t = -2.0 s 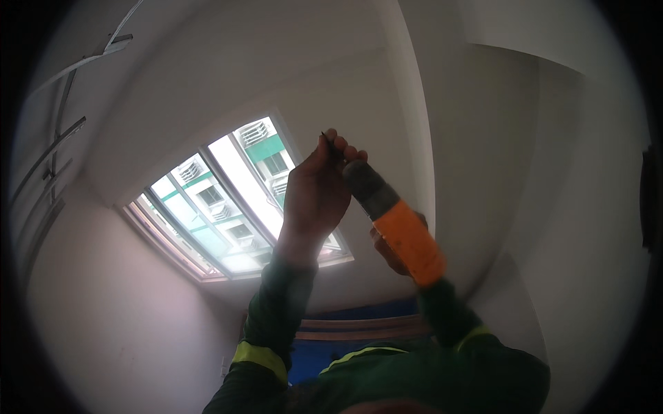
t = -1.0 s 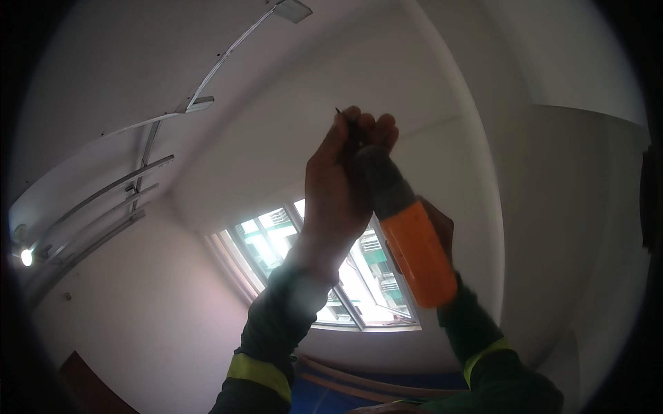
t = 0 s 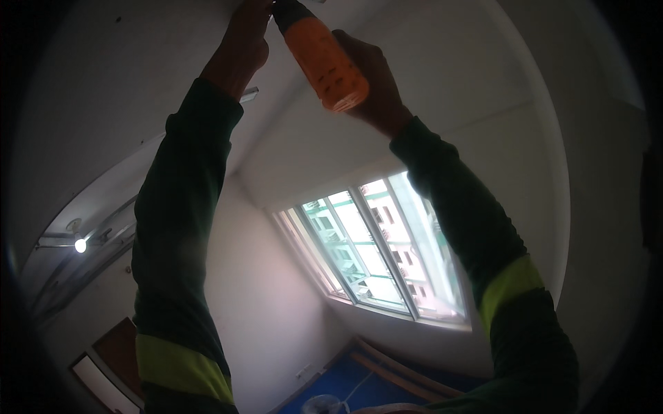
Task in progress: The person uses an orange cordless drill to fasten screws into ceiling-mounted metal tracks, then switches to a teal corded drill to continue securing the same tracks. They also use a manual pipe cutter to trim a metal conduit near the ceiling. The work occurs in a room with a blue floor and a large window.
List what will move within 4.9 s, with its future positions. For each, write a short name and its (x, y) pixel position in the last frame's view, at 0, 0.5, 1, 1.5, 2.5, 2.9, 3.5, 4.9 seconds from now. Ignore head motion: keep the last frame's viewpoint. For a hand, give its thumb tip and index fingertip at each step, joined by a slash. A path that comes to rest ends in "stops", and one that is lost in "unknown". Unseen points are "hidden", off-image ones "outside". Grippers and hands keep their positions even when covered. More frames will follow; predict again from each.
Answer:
orange cordless drill: (321, 57) (312, 53) (317, 53) (315, 53) (317, 48) (316, 45) (380, 97) (317, 50)
left hand: outside outside/(291, 7) (339, 39)/(333, 38) (337, 36)/(330, 37) (338, 30)/(327, 33) (334, 25)/(332, 25) (316, 43)/(317, 50) outside
right hand: (310, 86)/(327, 55) (302, 79)/(307, 46) (303, 86)/(318, 44) (301, 84)/(315, 41) (308, 79)/(316, 39) (304, 74)/(310, 41) (359, 122)/(372, 90) (323, 61)/(330, 33)

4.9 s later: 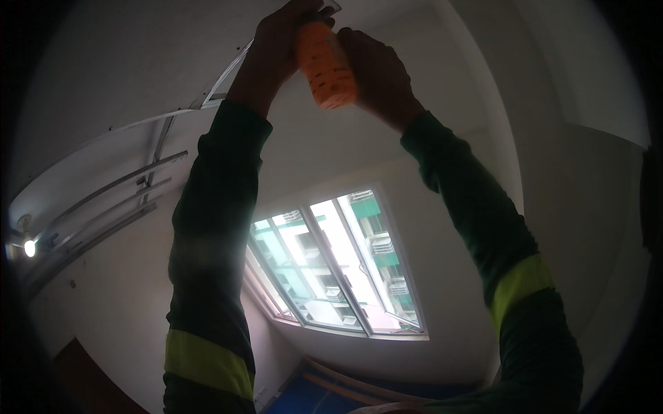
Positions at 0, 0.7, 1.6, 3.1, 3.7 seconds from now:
orange cordless drill: (325, 62) (328, 50) (465, 307) (456, 369) (445, 379)
left hand: outside/(317, 2) (361, 61)/(348, 62) (341, 39)/(321, 22) (276, 1)/outside (379, 396)/(384, 376)
right hand: (327, 73)/(341, 49) (325, 71)/(342, 54) (456, 300)/(464, 292) (437, 355)/(439, 354) (438, 390)/(442, 387)

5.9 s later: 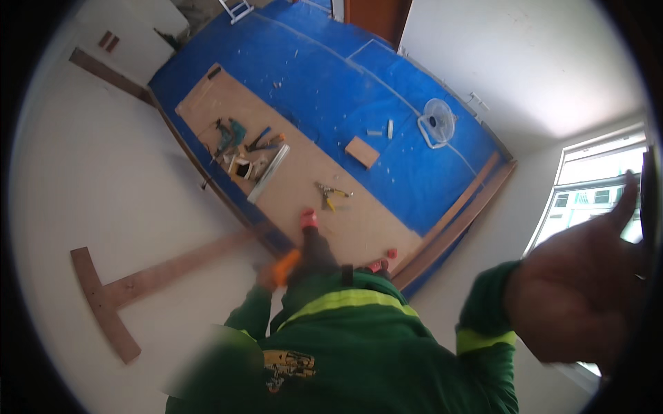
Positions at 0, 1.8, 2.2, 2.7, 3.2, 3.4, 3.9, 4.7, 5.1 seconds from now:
orange cordless drill: (284, 268) (267, 156) (227, 150) (253, 155) (259, 162) (268, 159) (262, 164) stops
teal corded drill: (236, 132) (236, 132) (236, 132) (236, 132) (236, 132) (236, 132) (236, 126) (187, 160) (171, 214)
left hand: (280, 272)/(280, 265) (234, 242)/(232, 238) (233, 244)/(238, 244) (262, 202)/(249, 222) (251, 207)/(240, 222) (246, 204)/(235, 217) (236, 200)/(223, 213) (245, 225)/(246, 235) (224, 268)/(231, 273)

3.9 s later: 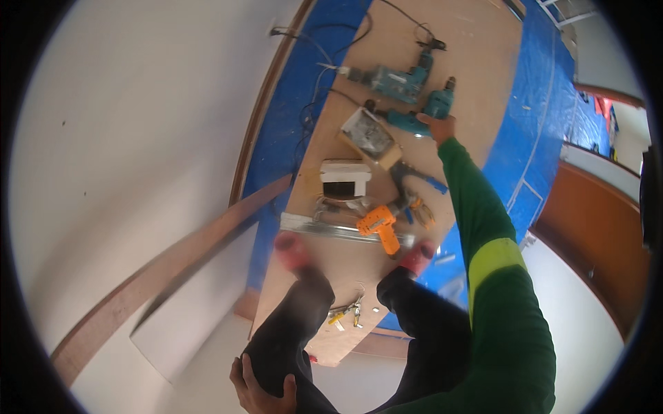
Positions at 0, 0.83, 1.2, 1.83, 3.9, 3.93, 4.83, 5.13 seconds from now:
teal corded drill: (433, 112) (329, 395) hidden hidden hidden hidden hidden hidden
left hand: (290, 375)/(243, 352) (258, 369)/(240, 352) outside/(189, 396) unknown
right hand: (420, 111)/(436, 117) (309, 367)/(341, 316) outside unknown

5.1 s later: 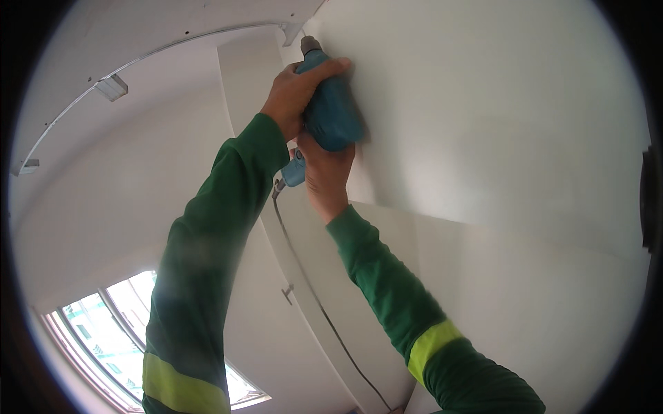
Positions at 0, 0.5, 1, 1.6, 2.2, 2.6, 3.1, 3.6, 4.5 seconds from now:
teal corded drill: (326, 101) (324, 93) (322, 96) (322, 99) (323, 100) (322, 82) (321, 149) (196, 181) (143, 167)
left hand: (345, 59)/(327, 74) (345, 58)/(330, 68) (341, 64)/(325, 74) (343, 69)/(327, 77) (343, 69)/(329, 79) (338, 45)/(327, 59) (332, 104)/(319, 113) (186, 113)/(193, 131) (114, 99)/(140, 108)
right hand: (299, 129)/(310, 117) (295, 117)/(309, 105) (292, 121)/(299, 114) (292, 127)/(299, 121) (294, 129)/(300, 125) (292, 107)/(304, 96) (294, 182)/(305, 167) (188, 219)/(206, 180) (134, 210)/(150, 171)

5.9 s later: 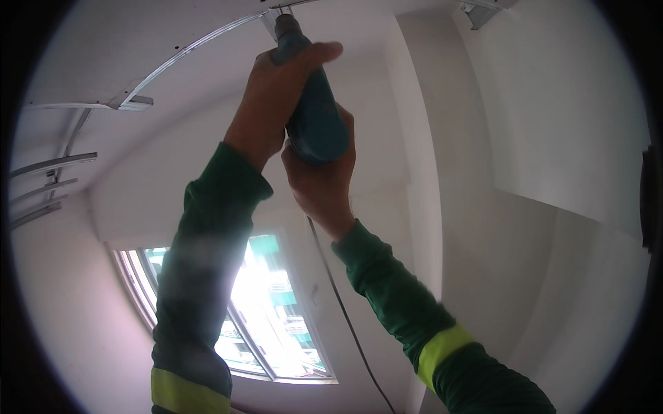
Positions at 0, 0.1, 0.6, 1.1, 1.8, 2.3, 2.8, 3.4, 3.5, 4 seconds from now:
teal corded drill: (311, 99) (309, 101) (304, 100) (297, 82) (303, 155) (270, 125) (271, 117) stops
left hand: (333, 48)/(307, 59) (332, 61)/(304, 64) (323, 62)/(302, 66) (313, 43)/(303, 54) (326, 94)/(295, 94) (302, 72)/(279, 68) (299, 62)/(283, 58) stops
right hand: (285, 145)/(322, 102) (284, 143)/(319, 104) (283, 144)/(317, 100) (279, 129)/(312, 82) (279, 198)/(321, 148) (240, 170)/(292, 123) (244, 161)/(288, 115) (242, 159)/(292, 115) (240, 158)/(293, 115) (243, 161)/(287, 114)

